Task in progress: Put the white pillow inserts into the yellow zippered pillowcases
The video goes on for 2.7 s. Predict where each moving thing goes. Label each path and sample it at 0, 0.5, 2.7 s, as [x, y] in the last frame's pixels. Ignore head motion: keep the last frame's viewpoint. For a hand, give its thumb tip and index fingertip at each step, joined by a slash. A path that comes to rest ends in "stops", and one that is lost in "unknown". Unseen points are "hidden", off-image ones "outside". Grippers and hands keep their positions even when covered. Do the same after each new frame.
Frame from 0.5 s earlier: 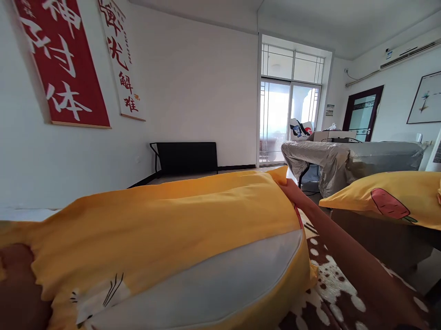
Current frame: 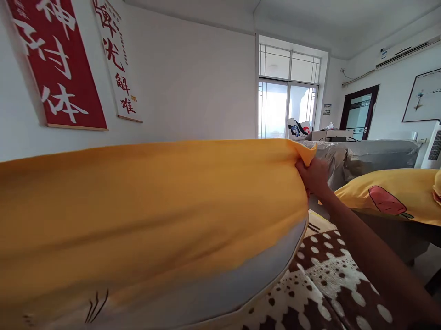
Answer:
pillow in yellow zippered pillowcase: [158, 229] [183, 228] [228, 265]
right hand: [294, 159]/[295, 163] [264, 165]/[261, 170] [242, 216]/[239, 217]

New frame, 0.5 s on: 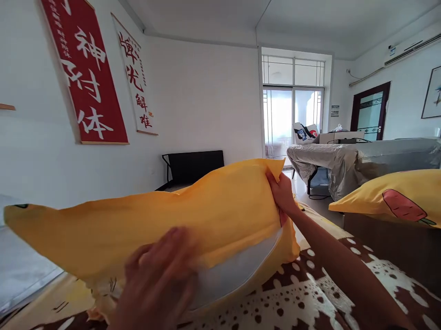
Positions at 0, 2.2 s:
pillow in yellow zippered pillowcase: [193, 234] [237, 273]
left hand: [193, 265]/[206, 240] [244, 248]/[247, 255]
right hand: [267, 173]/[265, 178] [249, 223]/[247, 224]

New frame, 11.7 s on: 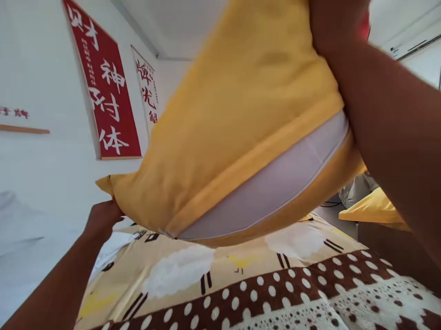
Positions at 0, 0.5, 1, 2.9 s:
pillow in yellow zippered pillowcase: [241, 138] [234, 215] [239, 229] [236, 246]
left hand: [124, 201]/[119, 210] [144, 137]/[141, 119] [223, 170]/[221, 150] [226, 209]/[219, 187]

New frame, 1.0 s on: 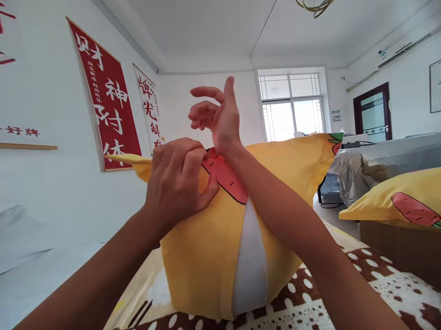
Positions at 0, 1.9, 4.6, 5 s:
pillow in yellow zippered pillowcase: [231, 225] [236, 245] [231, 285] [245, 304]
left hand: [216, 174]/[212, 156] [224, 211]/[217, 191] [150, 225]/[138, 236] [200, 285]/[207, 281]
right hand: [225, 77]/[186, 98] [222, 202]/[219, 201] unknown

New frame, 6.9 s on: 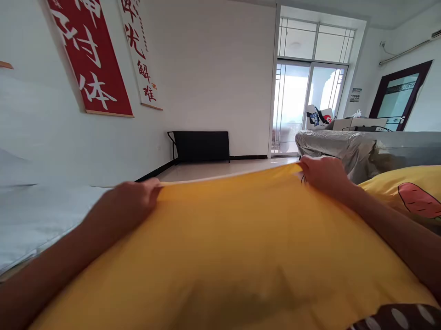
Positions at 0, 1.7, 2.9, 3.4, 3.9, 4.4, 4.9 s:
pillow in yellow zippered pillowcase: [231, 247] [224, 239] [221, 258] [227, 277] [229, 265] [228, 259] [229, 259]
right hand: [304, 167]/[308, 173] [276, 178]/[294, 189] [270, 196]/[284, 201] [284, 210]/[295, 221] [275, 229]/[281, 239] [253, 231]/[256, 228] [263, 247]/[266, 240]

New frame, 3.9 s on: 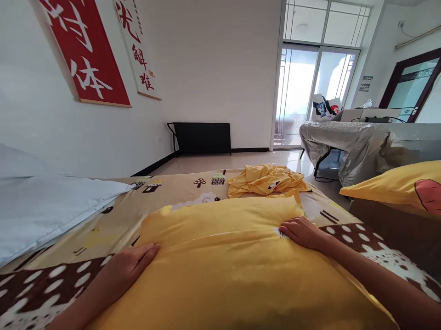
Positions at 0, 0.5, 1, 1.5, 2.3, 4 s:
pillow in yellow zippered pillowcase: [231, 266] [230, 262] [230, 261] [231, 261] [225, 262] [226, 255]
left hand: [160, 247]/[154, 266] [261, 298]/[271, 256] [257, 306]/[272, 264] [257, 308]/[273, 266] [277, 236]/[275, 237] [276, 230]/[276, 227]
right hand: [279, 229]/[285, 237] [256, 231]/[259, 227] [267, 248]/[271, 240] [272, 217]/[276, 219] [294, 198]/[287, 189] unknown

